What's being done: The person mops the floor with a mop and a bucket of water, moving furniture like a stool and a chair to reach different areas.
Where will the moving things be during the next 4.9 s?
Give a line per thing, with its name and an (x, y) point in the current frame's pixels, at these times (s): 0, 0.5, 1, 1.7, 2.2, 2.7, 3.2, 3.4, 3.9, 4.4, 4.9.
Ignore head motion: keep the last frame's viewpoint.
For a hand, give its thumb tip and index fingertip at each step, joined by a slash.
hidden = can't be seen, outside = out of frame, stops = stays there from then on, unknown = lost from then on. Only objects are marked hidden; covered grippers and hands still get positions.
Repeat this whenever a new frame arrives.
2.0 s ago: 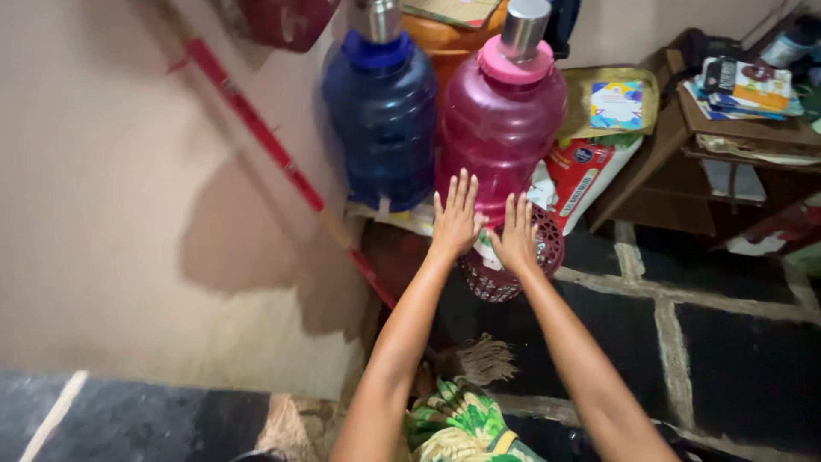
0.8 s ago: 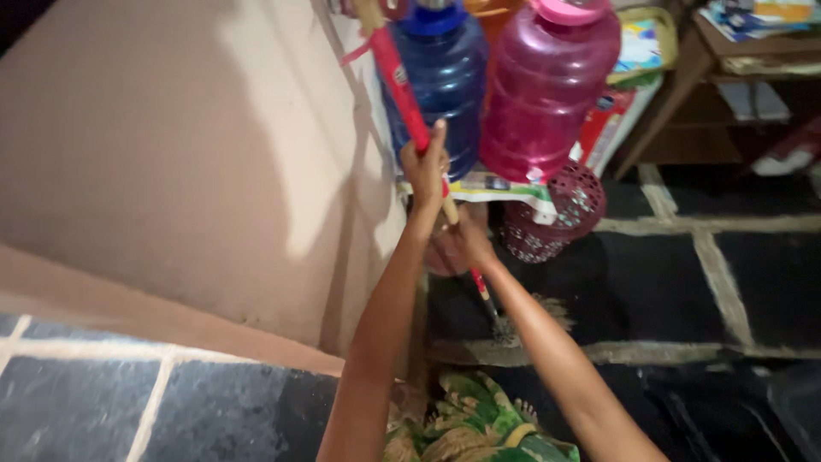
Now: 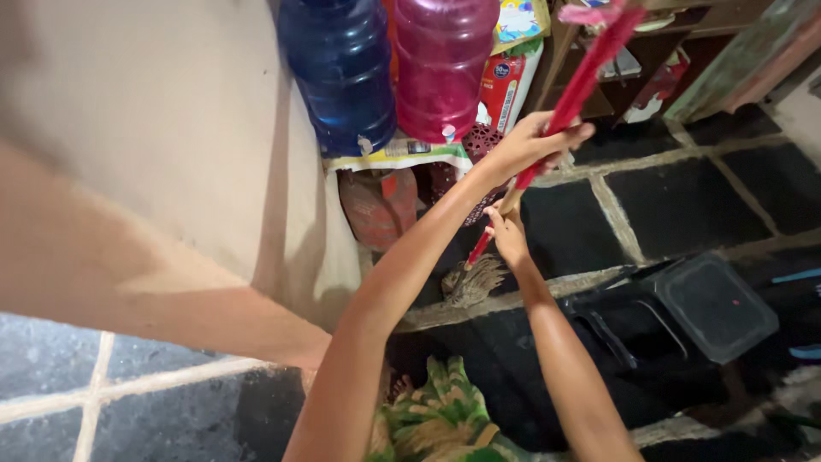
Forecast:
string mop with red handle: (511, 201) (511, 234) (457, 231) (481, 231) (481, 228) (477, 196) (502, 239) (532, 258) (488, 287) (490, 203) (507, 360)
left hand: (586, 132)/(574, 145) (603, 111)/(580, 133) (548, 109)/(518, 136) (562, 89)/(547, 120) (602, 266)/(600, 253) (600, 24)/(578, 49) (531, 96)/(522, 120) (581, 259)/(551, 268) (494, 329)/(479, 343) (497, 297)/(479, 287) (566, 342)/(538, 350)
right hand: (489, 210)/(494, 206) (492, 223)/(493, 224) (425, 224)/(434, 236) (461, 229)/(469, 249) (443, 202)/(448, 211) (442, 200)/(445, 200) (480, 233)/(498, 237) (516, 254)/(529, 253) (481, 261)/(490, 260) (398, 310)/(400, 311) (498, 333)/(512, 341)

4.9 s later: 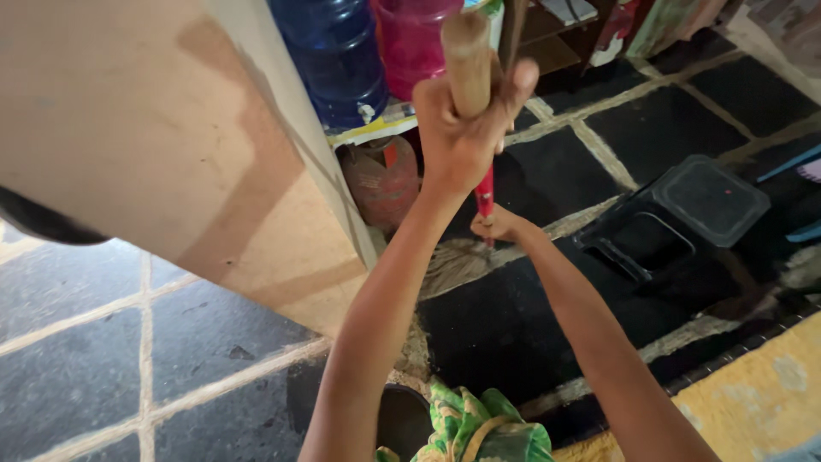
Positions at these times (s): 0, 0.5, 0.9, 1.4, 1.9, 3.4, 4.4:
string mop with red handle: (486, 212) (559, 247) (530, 276) (525, 192) (550, 184) (801, 282) (765, 409)
left hand: (525, 73)/(507, 112) (543, 150)/(522, 168) (466, 129)/(446, 162) (639, 46)/(630, 63) outside outside outside
right hand: (476, 229)/(488, 234) (549, 252)/(556, 257) (523, 275)/(520, 284) (489, 201)/(495, 211) (510, 223)/(517, 224) (744, 300)/(731, 318) (727, 420)/(715, 419)

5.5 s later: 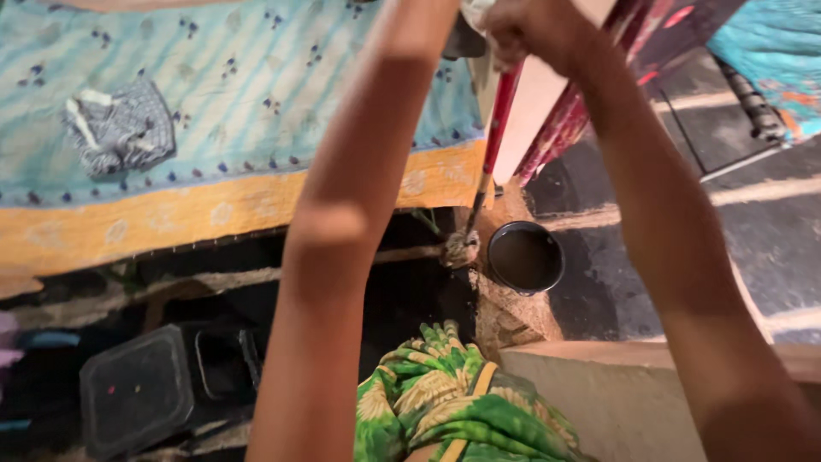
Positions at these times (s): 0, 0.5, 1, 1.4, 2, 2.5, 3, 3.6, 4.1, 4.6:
string mop with red handle: (503, 90) (600, 88) (601, 168) (651, 114) (638, 123) (586, 138) (500, 188) (453, 220) (447, 248) (413, 247)
left hand: (563, 39)/(549, 43) (663, 8)/(643, 21) (647, 147)/(631, 148) (758, 39)/(745, 40) (720, 58)/(713, 52) (557, 240)/(554, 229) (518, 224)/(523, 222) (501, 218)/(512, 213) (505, 239)/(503, 229) (487, 239)/(490, 225)
right hand: (484, 22)/(514, 41) (564, 93)/(573, 106) (569, 181)/(575, 185) (623, 136)/(625, 141) (610, 144)/(611, 149) (565, 138)/(565, 144) (537, 161)/(539, 151) (538, 256)/(533, 260) (535, 255)/(530, 259) (520, 241)/(515, 243)

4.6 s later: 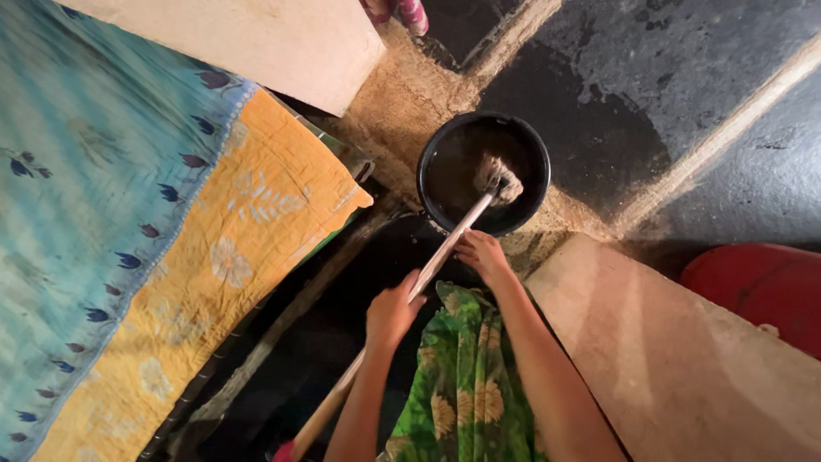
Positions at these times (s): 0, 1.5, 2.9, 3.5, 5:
string mop with red handle: (327, 408) (350, 391) (376, 401) (464, 291) (508, 459)
left hand: (423, 300)/(416, 271) (458, 235)/(473, 216) (466, 220)/(477, 197) (462, 322)/(447, 307) (549, 145)/(580, 154)
right hand: (468, 233)/(463, 235) (540, 225)/(529, 220) (534, 227)/(518, 228) (501, 244)/(477, 240) outside

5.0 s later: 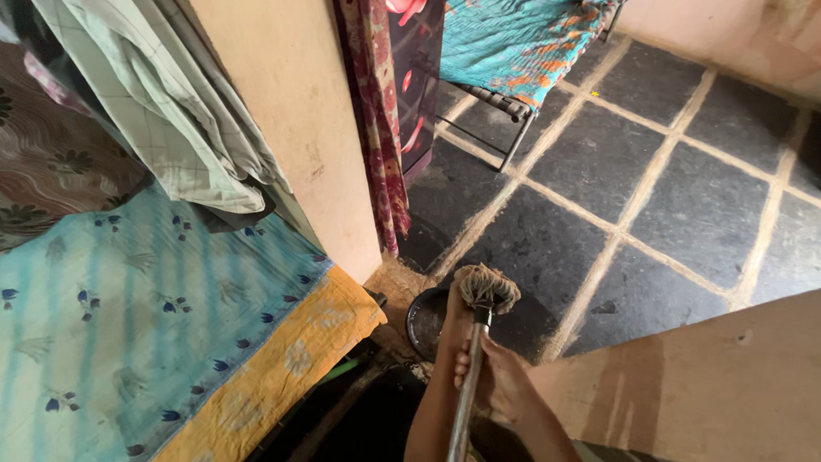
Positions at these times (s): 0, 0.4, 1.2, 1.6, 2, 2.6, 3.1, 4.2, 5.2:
string mop with red handle: (472, 372) (466, 382) (457, 406) (470, 424) (446, 420) (428, 406) (453, 408) (464, 418) (437, 402)
left hand: (470, 267)/(479, 269) (461, 269)/(473, 268) (460, 304)/(456, 287) (496, 318)/(473, 300) (453, 300)/(465, 302) (412, 293)/(438, 281) (478, 324)/(469, 272) (508, 321)/(477, 285) (417, 313)/(425, 275)
right hand: (484, 334)/(467, 346) (519, 319)/(496, 326) (461, 253)/(469, 243) (460, 261)/(452, 239) (473, 254)/(470, 231) (482, 237)/(474, 216) (487, 242)/(489, 207) (454, 226)/(473, 218) (499, 206)/(513, 172)

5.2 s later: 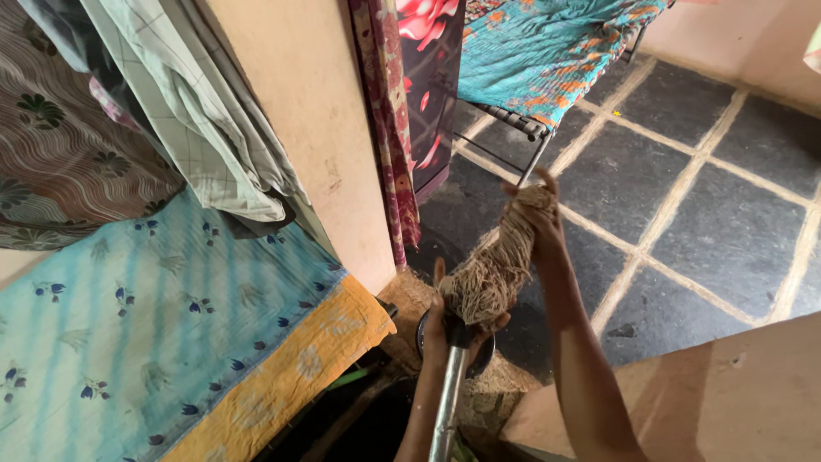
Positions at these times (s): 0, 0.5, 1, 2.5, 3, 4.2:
string mop with red handle: (452, 385) (491, 396) (491, 394) (452, 385) (440, 382) (523, 342)
left hand: (437, 299)/(446, 267) (531, 331)/(522, 309) (525, 328)/(514, 306) (424, 297)/(488, 291) (430, 291)/(432, 265) (561, 342)/(559, 296)
right hand: (520, 205)/(534, 174) (471, 249)/(477, 247) (475, 256)/(488, 243) (547, 230)/(581, 194) (526, 225)/(529, 228) (459, 244)/(474, 256)

